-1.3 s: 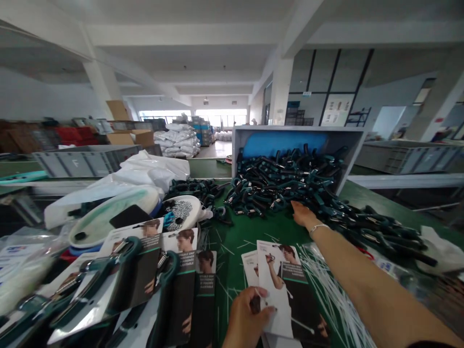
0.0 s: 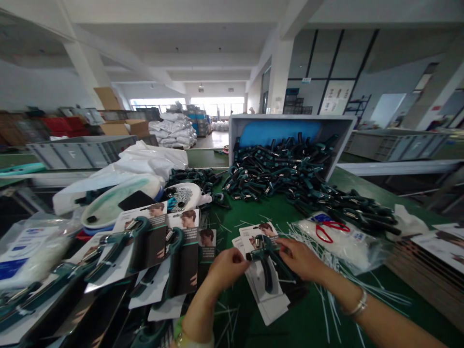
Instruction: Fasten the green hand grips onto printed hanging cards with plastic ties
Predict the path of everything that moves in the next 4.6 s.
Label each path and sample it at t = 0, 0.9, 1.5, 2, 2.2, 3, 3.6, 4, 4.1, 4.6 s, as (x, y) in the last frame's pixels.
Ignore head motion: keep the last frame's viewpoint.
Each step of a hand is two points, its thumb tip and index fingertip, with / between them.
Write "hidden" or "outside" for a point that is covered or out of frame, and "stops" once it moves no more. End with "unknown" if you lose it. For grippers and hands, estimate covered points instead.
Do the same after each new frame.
left hand: (248, 260)/(246, 261) (263, 246)/(268, 243) (262, 245)/(268, 243) (262, 247)/(268, 243) (261, 247)/(268, 243) (269, 243)/(273, 246) (265, 252)/(260, 248) (268, 249)/(259, 244) (268, 249)/(259, 244) (256, 271)/(250, 269)
right hand: (281, 253)/(272, 242) (268, 247)/(268, 253) (268, 249)/(268, 255) (267, 248)/(270, 255) (266, 249)/(271, 254) (267, 247)/(261, 246) (272, 259)/(268, 262) (276, 262)/(272, 269) (276, 263)/(273, 269) (294, 283)/(287, 280)

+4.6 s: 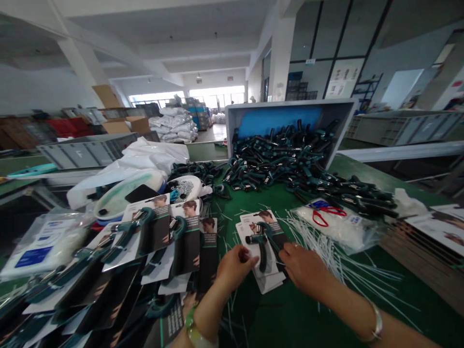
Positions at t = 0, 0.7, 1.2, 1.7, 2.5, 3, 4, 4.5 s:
printed hanging card: (270, 244) (270, 244) (270, 244) (270, 244) (270, 244) (269, 237) (262, 235) (269, 238)
green hand grip: (265, 239) (265, 239) (265, 239) (265, 239) (263, 239) (262, 232) (256, 229) (264, 232)
white plastic tie: (277, 262) (262, 249) (261, 247) (261, 247) (261, 249) (259, 246) (250, 244) hidden
left hand: (254, 253)/(248, 252) (260, 253)/(262, 251) (258, 250)/(261, 250) (258, 250)/(261, 250) (259, 252)/(261, 252) (257, 251)/(252, 249) (248, 237)/(244, 236) (251, 238)/(245, 237)
right hand: (289, 263)/(283, 261) (266, 249)/(262, 249) (268, 248)/(263, 250) unknown

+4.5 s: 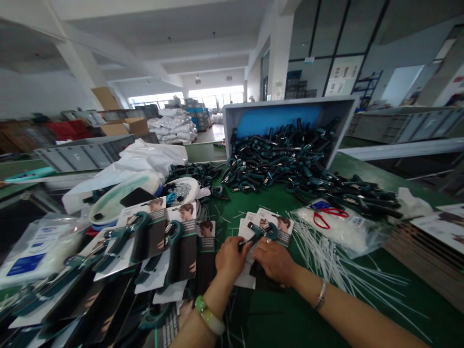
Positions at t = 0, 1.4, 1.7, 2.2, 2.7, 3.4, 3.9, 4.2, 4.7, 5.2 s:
printed hanging card: (268, 242) (267, 240) (268, 238) (269, 238) (269, 239) (263, 240) (261, 240) (261, 240) (243, 233) (145, 220)
green hand grip: (262, 235) (263, 233) (264, 232) (264, 231) (265, 232) (261, 234) (258, 236) (259, 237) (235, 222) (137, 216)
red-handled scissors: (326, 216) (324, 218) (286, 245) (283, 240) (283, 245) (279, 252) (274, 246) (282, 249) (334, 220) (342, 223)
left hand: (249, 242)/(244, 241) (259, 241)/(259, 242) (257, 239)/(257, 242) (258, 237)/(258, 241) (259, 239)/(259, 242) (252, 244)/(249, 243) (252, 243)/(249, 243) (251, 244)/(250, 243) (215, 237)/(214, 231) (123, 236)/(112, 232)
right hand: (257, 257)/(254, 261) (323, 224)/(320, 216) (302, 253)/(285, 237) (294, 243)/(281, 234) (289, 245)/(283, 243) (275, 265)/(273, 251) (272, 260)/(269, 248) (276, 264)/(275, 255) (337, 219)/(334, 216) (295, 226)/(296, 227)

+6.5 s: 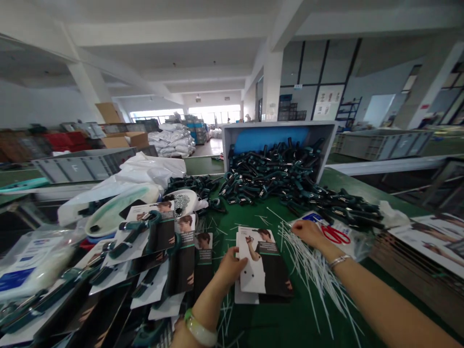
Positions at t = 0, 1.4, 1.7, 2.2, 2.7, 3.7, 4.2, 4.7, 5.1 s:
printed hanging card: (261, 261) (257, 252) (250, 252) (244, 247) (248, 247) (259, 256) (250, 259) (231, 258) (232, 254)
white plastic tie: (281, 219) (265, 277) (275, 245) (273, 244) (270, 248) hidden hidden (238, 255) hidden
left hand: (247, 257)/(242, 252) (251, 250)/(247, 246) (247, 248)/(241, 241) (248, 250)/(241, 240) (251, 253)/(243, 243) (249, 254)/(251, 258) (242, 254)/(248, 263) (234, 253)/(234, 254) (234, 257)/(232, 256)
right hand: (296, 228)/(293, 232) (258, 267)/(263, 274) (269, 243)/(274, 246) (267, 241)/(270, 245) (262, 244)/(264, 250) (284, 237)/(281, 231) (260, 242)/(256, 245) (244, 252)/(239, 256) (242, 254)/(237, 258)

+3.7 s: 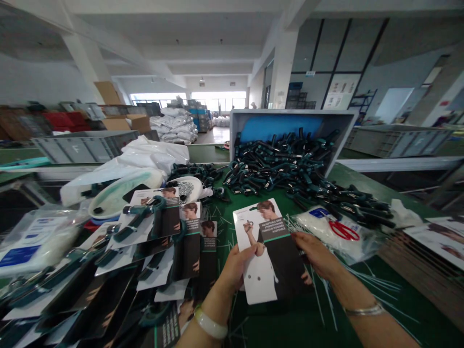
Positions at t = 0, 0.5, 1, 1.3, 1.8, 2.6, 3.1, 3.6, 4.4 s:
printed hanging card: (270, 249) (260, 253) (236, 252) (235, 248) (264, 251) (269, 251) (260, 247) (261, 249) (268, 247)
white plastic tie: hidden hidden (246, 247) hidden hidden (265, 244) hidden hidden hidden
white plastic tie: hidden hidden hidden hidden hidden hidden (301, 230) (306, 258) (287, 295)
left hand: (258, 247)/(259, 251) (249, 246)/(255, 255) (241, 244)/(241, 245) (241, 248)/(239, 248) (250, 246)/(252, 253) (263, 250)/(263, 254) (257, 245)/(256, 246) (259, 260)/(255, 242) (263, 254)/(254, 236)
right hand: (294, 231)/(290, 225) (270, 235)/(265, 237) (253, 244)/(247, 248) (251, 246)/(245, 250) (270, 227)/(267, 222) (272, 244)/(268, 241) (302, 235)/(299, 238) (315, 270)/(312, 270) (281, 293)/(285, 296)

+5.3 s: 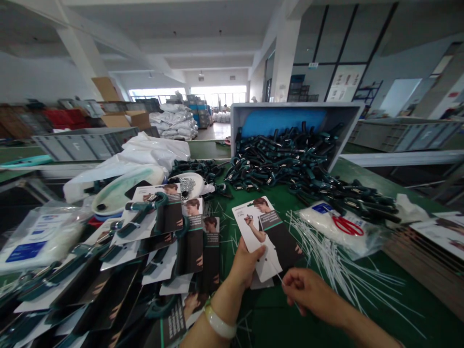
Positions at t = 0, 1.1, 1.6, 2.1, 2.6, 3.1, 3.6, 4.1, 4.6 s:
printed hanging card: (267, 237) (258, 233) (271, 232) (268, 241) (275, 240) (272, 234) (265, 235) (261, 231) (270, 234)
white plastic tie: (287, 289) (292, 240) (289, 241) (292, 248) (282, 246) (284, 252) (282, 248) (279, 251) (276, 252)
left hand: (267, 246)/(256, 231) (263, 241)/(251, 228) (269, 257)/(264, 233) (276, 255)/(274, 254) (280, 249)/(280, 246) (289, 248)/(283, 251) (284, 244)/(275, 247) (260, 243)/(258, 245) (258, 251)/(258, 243)
right hand: (280, 287)/(285, 293) (284, 240)/(286, 244) (279, 242)/(282, 250) (295, 255)/(295, 238) (292, 254)/(284, 245) (294, 248)/(286, 249) (290, 255)/(281, 247) (274, 260)/(265, 251) (255, 182)/(256, 177)

